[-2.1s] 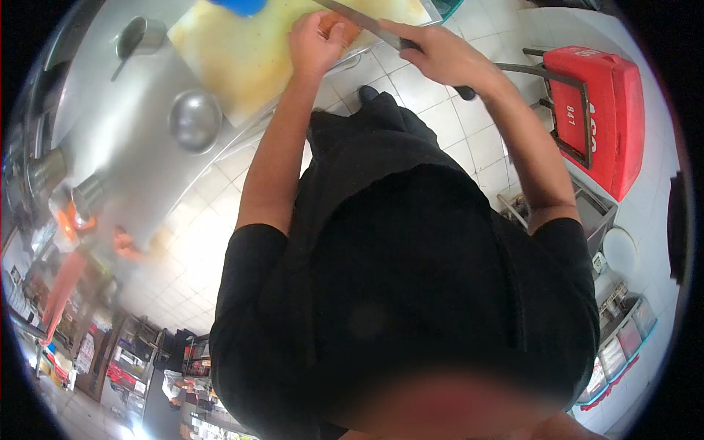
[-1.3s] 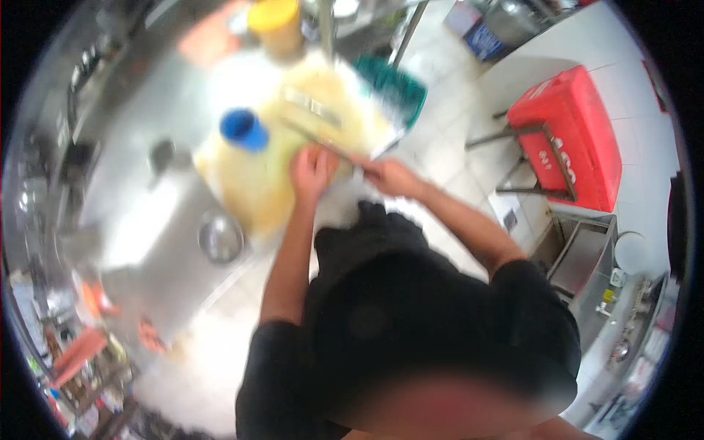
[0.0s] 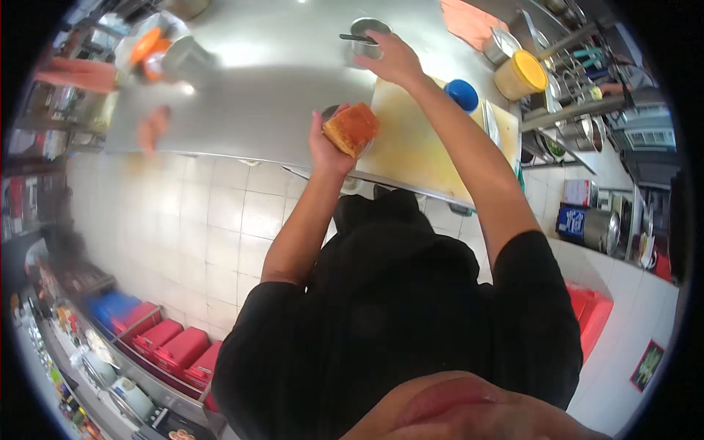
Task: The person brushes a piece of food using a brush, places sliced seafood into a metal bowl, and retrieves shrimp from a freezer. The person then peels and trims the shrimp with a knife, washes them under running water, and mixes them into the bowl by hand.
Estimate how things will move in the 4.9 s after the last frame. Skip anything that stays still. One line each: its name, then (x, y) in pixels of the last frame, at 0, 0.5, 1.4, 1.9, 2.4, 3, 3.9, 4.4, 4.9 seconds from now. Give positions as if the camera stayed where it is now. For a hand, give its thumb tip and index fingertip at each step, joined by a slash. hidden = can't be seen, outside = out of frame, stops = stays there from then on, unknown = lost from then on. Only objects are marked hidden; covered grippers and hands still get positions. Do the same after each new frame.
orange-brown block of food: (351, 129) (309, 101) (326, 53) (322, 50) (315, 50) (358, 63) (593, 197) (599, 159) (597, 160)
black-handled pastry brush: (356, 38) (376, 29) (357, 16) (364, 16) (349, 40) (413, 41) stops
left hand: (316, 114)/(348, 105) (276, 96)/(304, 82) (296, 45)/(321, 37) (295, 45)/(318, 35) (287, 48)/(312, 35) (330, 54)/(362, 50) (437, 155)/(432, 154) (463, 169)/(455, 167) (380, 176)/(372, 173)
right hand: (358, 58)/(371, 35) (385, 7)/(386, 11) outside outside (365, 2)/(364, 3) (354, 82)/(370, 47) (594, 193)/(595, 204) (598, 156)/(604, 162) (567, 169)/(567, 170)

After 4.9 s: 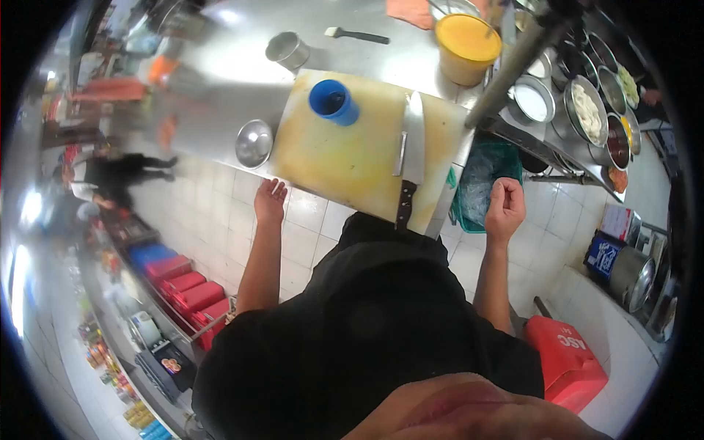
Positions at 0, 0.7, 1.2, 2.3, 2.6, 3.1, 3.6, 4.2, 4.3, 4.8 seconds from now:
black-handled pastry brush: (357, 35) (357, 35) (356, 34) (282, 47) stops
shallow metal bowl: (254, 143) (247, 147) (207, 167) (172, 215) (166, 211) (147, 194) (140, 158) (140, 152) (139, 153) (146, 164)
crumpled orange cloth: (167, 132) (167, 132) (167, 132) (167, 132) (168, 116) (153, 126) (193, 112) (213, 114) stops
left hand: (268, 181)/(270, 177) (236, 163)/(234, 167) (204, 185)/(202, 189) (174, 226)/(174, 229) (169, 223)/(168, 225) (149, 205)/(150, 206) (139, 167)/(140, 167) (137, 161)/(139, 160) (137, 163)/(139, 161) (144, 173)/(149, 172)
right hand: (498, 183)/(497, 184) (325, 53)/(334, 43) (356, 37)/(357, 33) (160, 147)/(163, 137) (146, 127)/(149, 116) (138, 131)/(139, 129) (154, 116)/(154, 109) (84, 104)/(85, 98) (82, 101)/(82, 97) (84, 89)/(86, 89)

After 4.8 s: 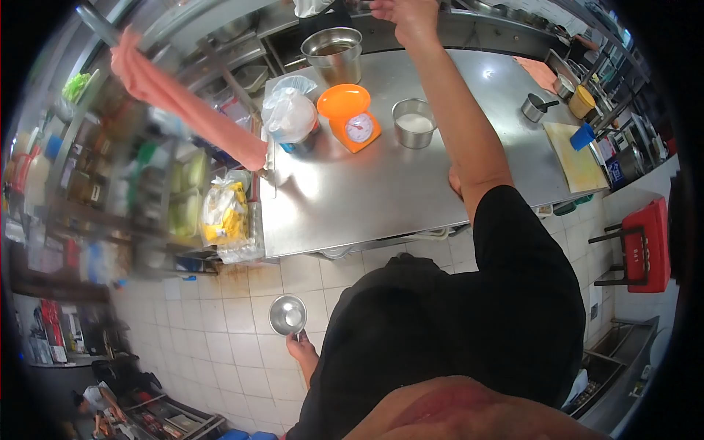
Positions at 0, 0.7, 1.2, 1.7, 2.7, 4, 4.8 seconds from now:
shallow metal bowl: (287, 315) (289, 305) (289, 306) (294, 314) (433, 268) (625, 197) (623, 153)
left hand: (289, 332)/(292, 329) (291, 324)/(292, 320) (292, 325)/(291, 321) (296, 333)/(296, 329) (418, 282)/(416, 285) (621, 192)/(620, 192) (621, 157)/(621, 158)
right hand: outside outside outside outside (517, 306)/(515, 305) (605, 298)/(604, 300) (624, 114)/(622, 111)

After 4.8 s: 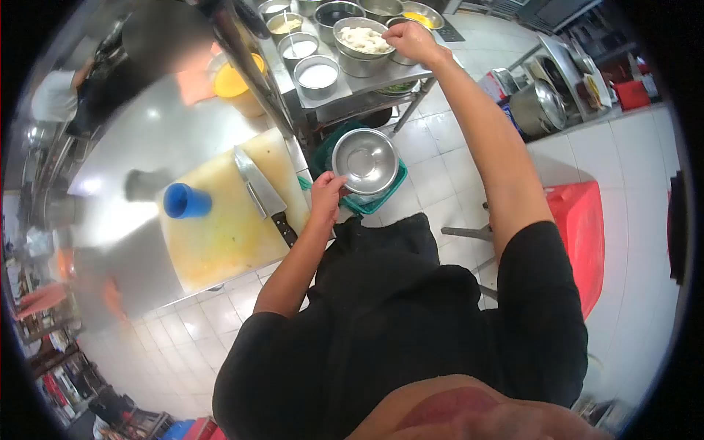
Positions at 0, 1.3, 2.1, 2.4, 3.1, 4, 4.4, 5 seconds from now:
shallow metal bowl: (364, 162) (376, 84) (378, 87) (376, 91) (344, 121) (371, 112) (417, 96) (485, 64)
white sliced seafood: hidden (403, 35) (377, 101) (378, 101) (346, 131) (373, 122) (415, 107) (485, 65)
left hand: (345, 177)/(338, 183) (365, 102)/(364, 107) (370, 107)/(368, 113) (368, 111)/(368, 118) (342, 144)/(343, 150) (364, 132)/(362, 136) (408, 113)/(405, 118) (479, 75)/(478, 77)
right hand: (388, 40)/(384, 35) (386, 11)/(380, 12) (383, 94)/(372, 92) (392, 86)/(384, 85) (391, 38)/(392, 37) (401, 48)/(394, 46) (422, 109)/(414, 102) (492, 59)/(481, 53)

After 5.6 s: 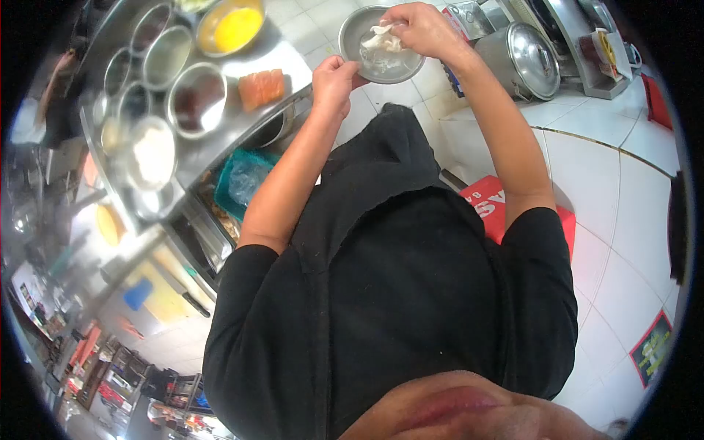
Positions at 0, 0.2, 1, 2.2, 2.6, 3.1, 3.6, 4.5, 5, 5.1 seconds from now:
shallow metal bowl: (381, 45) (416, 14) outside hidden hidden hidden hidden hidden hidden hidden
white sliced seafood: (381, 40) (422, 23) outside hidden hidden hidden hidden hidden hidden hidden
left hand: (358, 63)/(348, 71) (396, 24)/(389, 26) outside unknown
right hand: (392, 27)/(383, 25) outside outside unknown

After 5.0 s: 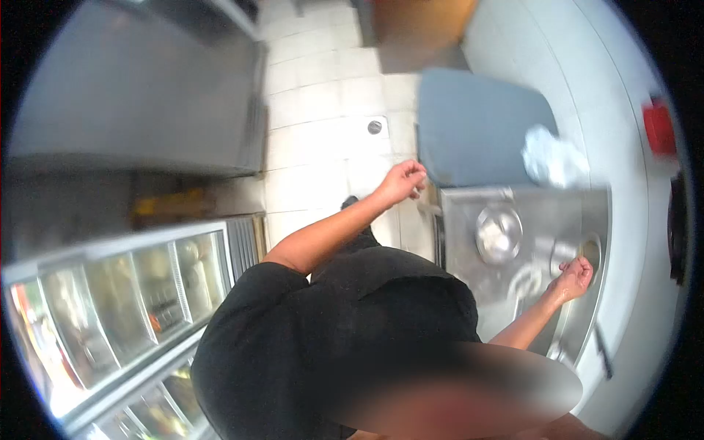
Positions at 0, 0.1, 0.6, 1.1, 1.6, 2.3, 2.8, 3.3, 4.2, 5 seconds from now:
grey freezer door: (143, 99) (143, 99) (143, 99) (153, 90) (166, 75) (174, 239) (186, 224) (192, 210) stops
plastic bag of shrimp: hidden hidden hidden hidden (202, 137) (202, 137) (202, 137) (203, 141) (228, 122) (451, 63)
left hand: (424, 174)/(425, 175) (380, 150)/(380, 151) (232, 140)/(234, 140) (253, 112)/(254, 114) (241, 63)/(239, 66) (235, 158)/(231, 176) (226, 168)/(232, 191) (300, 138)/(307, 140) (319, 107)/(320, 107) (445, 38)/(443, 50)
right hand: (576, 256)/(579, 254) (542, 180)/(548, 175) (248, 37)/(253, 26) (160, 25)/(163, 27) (245, 16)/(235, 11) (235, 69)/(231, 70) (216, 94)/(215, 94) (185, 137)/(184, 137) (209, 122)/(209, 127) (461, 51)/(461, 54)

